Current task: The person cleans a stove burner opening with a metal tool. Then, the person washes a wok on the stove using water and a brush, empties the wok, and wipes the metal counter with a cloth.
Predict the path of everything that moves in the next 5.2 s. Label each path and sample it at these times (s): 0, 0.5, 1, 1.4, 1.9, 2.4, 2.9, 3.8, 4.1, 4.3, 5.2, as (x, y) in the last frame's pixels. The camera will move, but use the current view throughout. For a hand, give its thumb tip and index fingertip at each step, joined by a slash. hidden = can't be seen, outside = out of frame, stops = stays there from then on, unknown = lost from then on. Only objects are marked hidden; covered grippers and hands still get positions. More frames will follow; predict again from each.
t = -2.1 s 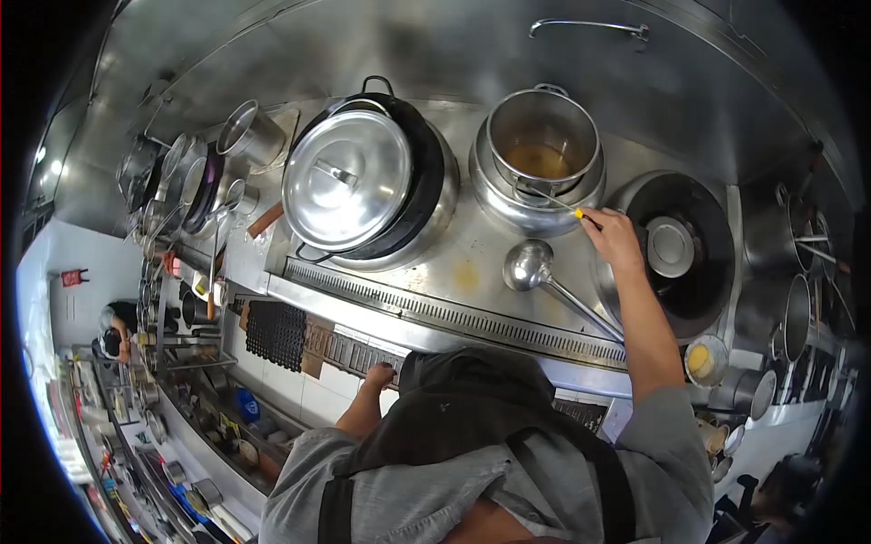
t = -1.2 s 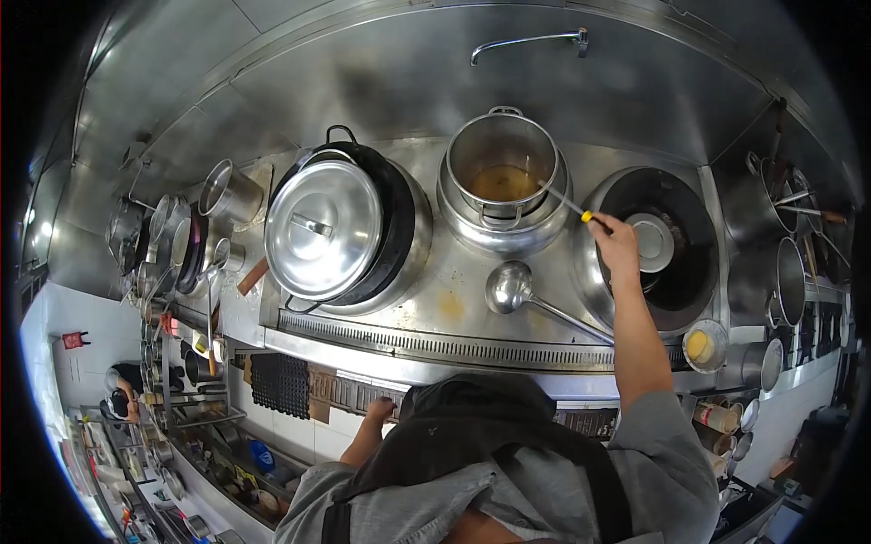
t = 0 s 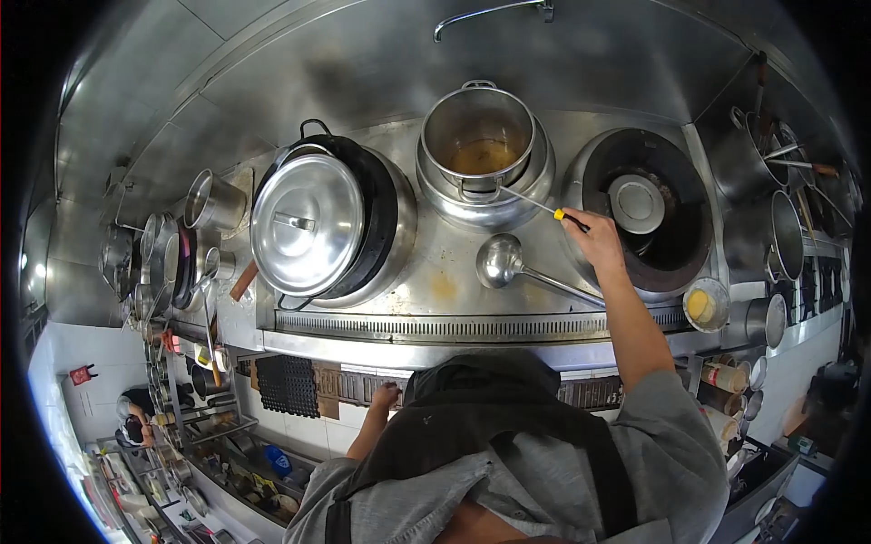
screwdriver with yellow and black handle: (555, 212) (569, 168) (522, 77) (525, 86) (555, 185) (582, 181) (557, 204) (474, 175) (477, 170) (476, 163) (493, 168)
two-handled steel pot with broth: (478, 137) (478, 137) (478, 133) (481, 139) (483, 138) (488, 143) (467, 149) (419, 157) stops
left hand: (401, 391)/(396, 386) (398, 394)/(396, 388) (400, 392)/(399, 389) (413, 395)/(410, 391) (405, 386)/(401, 381) (412, 396)/(409, 388) (424, 398)/(421, 395) (379, 401)/(383, 400) stops
right hand: (568, 222)/(569, 209) (581, 181)/(581, 170) (531, 79)/(532, 72) (535, 85)/(535, 87) (570, 186)/(565, 180) (595, 188)/(589, 177) (570, 212)/(565, 201) (475, 159)/(482, 159) (478, 157)/(484, 157) (477, 154)/(484, 154) (497, 167)/(501, 159)

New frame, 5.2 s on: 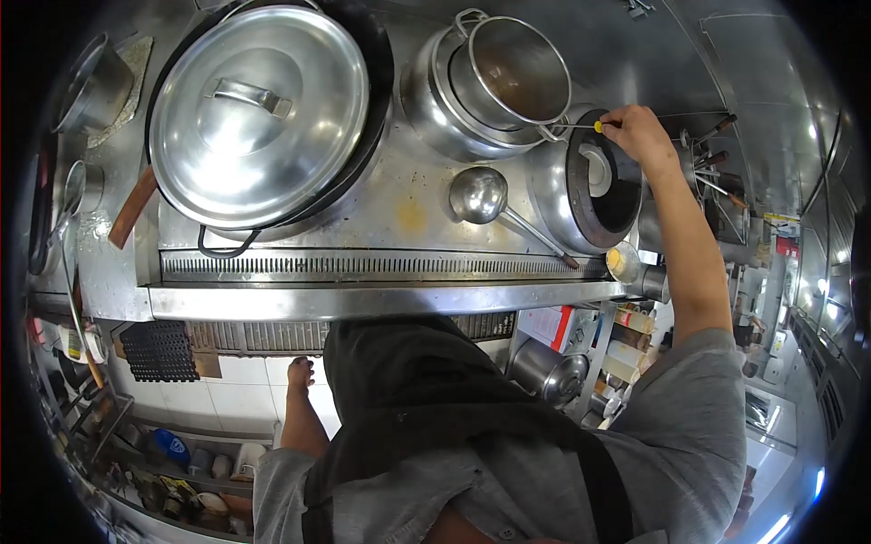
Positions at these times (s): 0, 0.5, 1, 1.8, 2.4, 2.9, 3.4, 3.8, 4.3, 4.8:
screwdriver with yellow and black handle: (595, 126) (604, 165) (610, 174) (608, 181) (609, 182) (612, 184) (619, 167) (629, 173) (581, 210) (468, 264)
left hand: (306, 359)/(310, 357) (342, 353)/(337, 347) (365, 358)/(359, 352) (356, 351)/(348, 344) (363, 356)/(356, 351) (360, 354)/(351, 348) (355, 344)/(347, 338) (360, 353)/(356, 349) (359, 347)/(351, 344) (355, 409)/(349, 406)
right hand: (607, 130)/(605, 122) (614, 179)/(610, 167) (617, 188)/(614, 177) (615, 196)/(613, 183) (615, 196)/(613, 184) (617, 195)/(615, 184) (628, 176)/(625, 166) (639, 188)/(641, 175) (593, 223)/(592, 208) (479, 266)/(474, 253)

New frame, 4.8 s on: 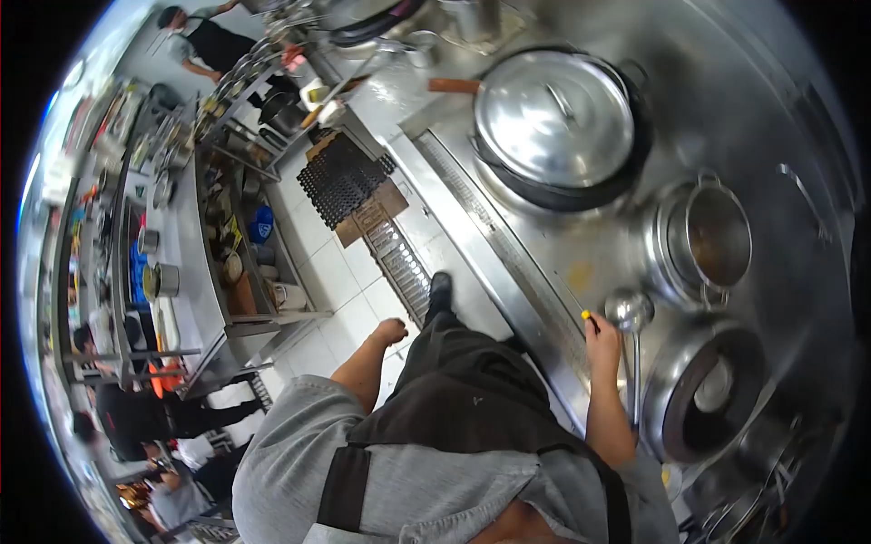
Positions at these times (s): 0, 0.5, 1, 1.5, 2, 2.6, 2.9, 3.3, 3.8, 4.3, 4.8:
screwdriver with yellow and black handle: (584, 313) (407, 239) (294, 147) (294, 61) (362, 11) (340, 14) (345, 16) (348, 31) (303, 85) (245, 146) (247, 200)
left hand: (406, 332)/(403, 330) (335, 295)/(338, 292) (298, 272)/(302, 272) (254, 229)/(259, 232) (260, 194)/(263, 196) (309, 93)/(314, 91) (301, 115)/(302, 120) (280, 113)/(281, 114) (264, 188)/(267, 196) (244, 143)/(248, 141) (238, 198)/(241, 200)
right hand: (589, 319)/(594, 311) (403, 248)/(408, 242) (289, 143)/(291, 146) (290, 59)/(293, 54) (355, 10)/(359, 8) (332, 12)/(340, 11) (338, 15)/(343, 12) (339, 33)/(348, 28) (296, 84)/(299, 79) (238, 143)/(241, 137) (279, 148)/(284, 144)

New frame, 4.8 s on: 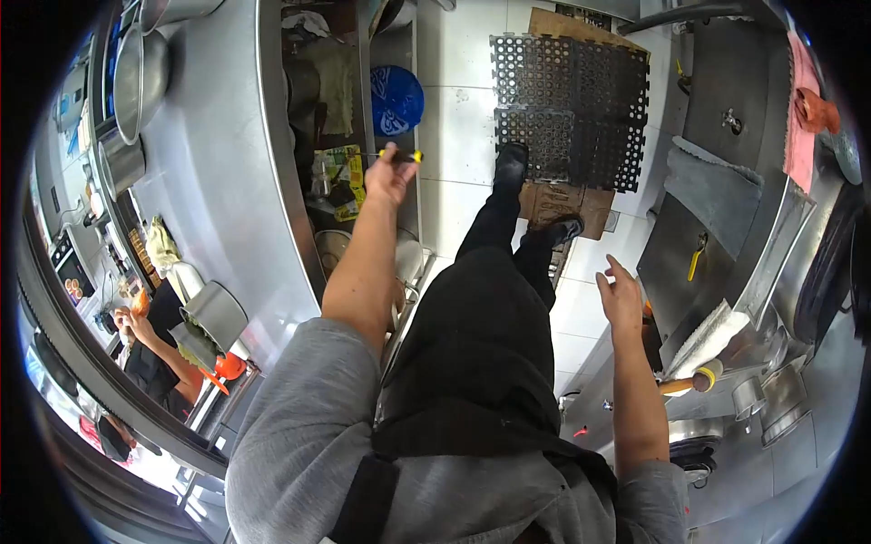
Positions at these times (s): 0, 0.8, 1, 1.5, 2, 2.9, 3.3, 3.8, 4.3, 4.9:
screwdriver with yellow and black handle: (414, 158) (332, 58) (329, 58) hidden hidden hidden hidden hidden hidden hidden
long steel ladle with wooden handle: (714, 378) (714, 378) (714, 378) (714, 378) (714, 378) (732, 391) hidden hidden hidden (759, 458)
left hand: (392, 145)/(398, 150) (313, 77)/(324, 72) (325, 79)/(328, 77) (550, 164)/(554, 153) unknown
right hand: (600, 276)/(610, 256) (586, 243)/(592, 224) (595, 254)/(603, 236) (674, 382)/(685, 374) (715, 362)/(725, 373) (686, 409)/(683, 410) (806, 429)/(804, 430) unknown

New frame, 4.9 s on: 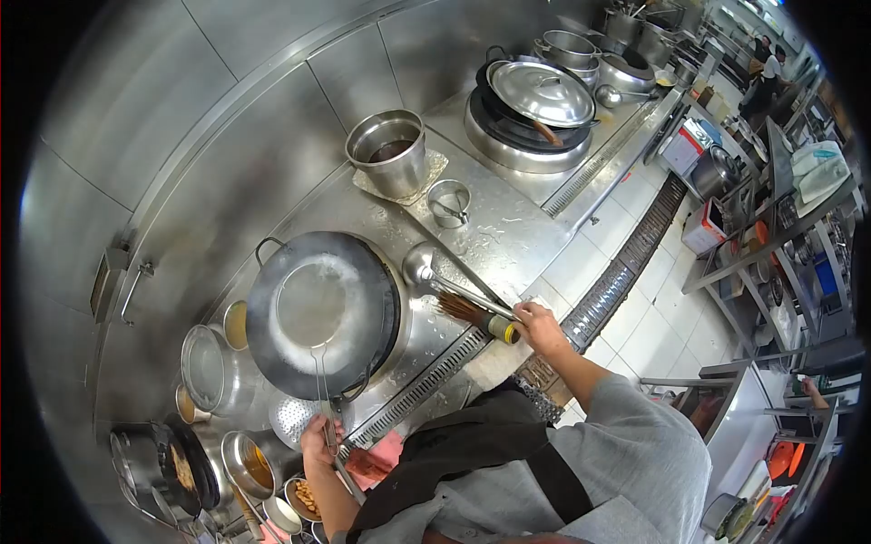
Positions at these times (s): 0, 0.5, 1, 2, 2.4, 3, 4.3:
wire mesh strainer: (310, 306) (334, 303) (326, 323) (330, 329) (314, 334) (313, 335) (317, 320)
bamboo wok brush: (478, 317) (476, 317) (329, 329) (311, 308) (345, 288) (343, 333) (321, 356)
left hand: (321, 415)/(328, 414) (329, 424)/(334, 423) (330, 437)/(336, 432) (335, 447)/(341, 445) (329, 447)/(335, 446) (324, 445)/(331, 443) (327, 432)/(333, 428)
right hand: (517, 330)/(515, 313) (495, 334)/(493, 313) (344, 320)/(332, 310) (325, 311)/(316, 299) (360, 285)/(349, 279) (365, 326)/(352, 315) (336, 352)/(328, 339)

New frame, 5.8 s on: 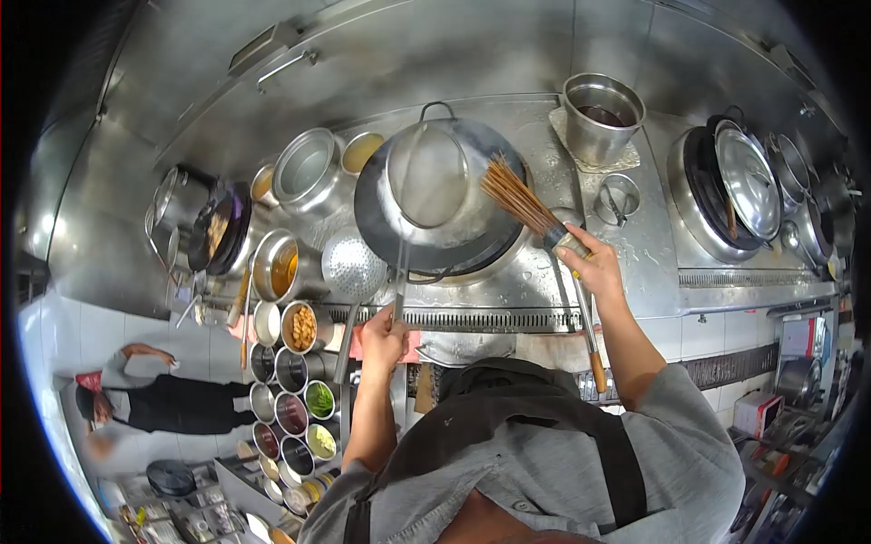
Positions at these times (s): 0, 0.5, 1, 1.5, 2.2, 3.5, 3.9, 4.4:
wire mesh strainer: (427, 175) (529, 79) (573, 51) (607, 91) (607, 91) (607, 91) (607, 91) hidden
black wok with loop handles: (440, 196) (440, 196) (440, 196) (440, 196) (440, 196) (440, 197) (436, 197) (458, 241)
bamboo wok brush: (533, 214) (588, 318) (560, 311) stops
red-orange cloth: hidden hidden hidden hidden (370, 336) (418, 281) (417, 287) (408, 348)
left hand: (403, 324)/(405, 308) (522, 134)/(518, 130) (572, 133)/(575, 133) (616, 207)/(611, 205) (377, 341)/(365, 343) (420, 263)/(417, 259) (418, 288)/(419, 267) (407, 341)/(411, 322)
right hand: (562, 252)/(569, 228) (609, 354)/(618, 336) (582, 350)/(588, 328) (576, 349)/(584, 328) (598, 333)/(599, 324) (533, 370)/(532, 352) (567, 437)/(572, 430) (566, 476)/(573, 468)

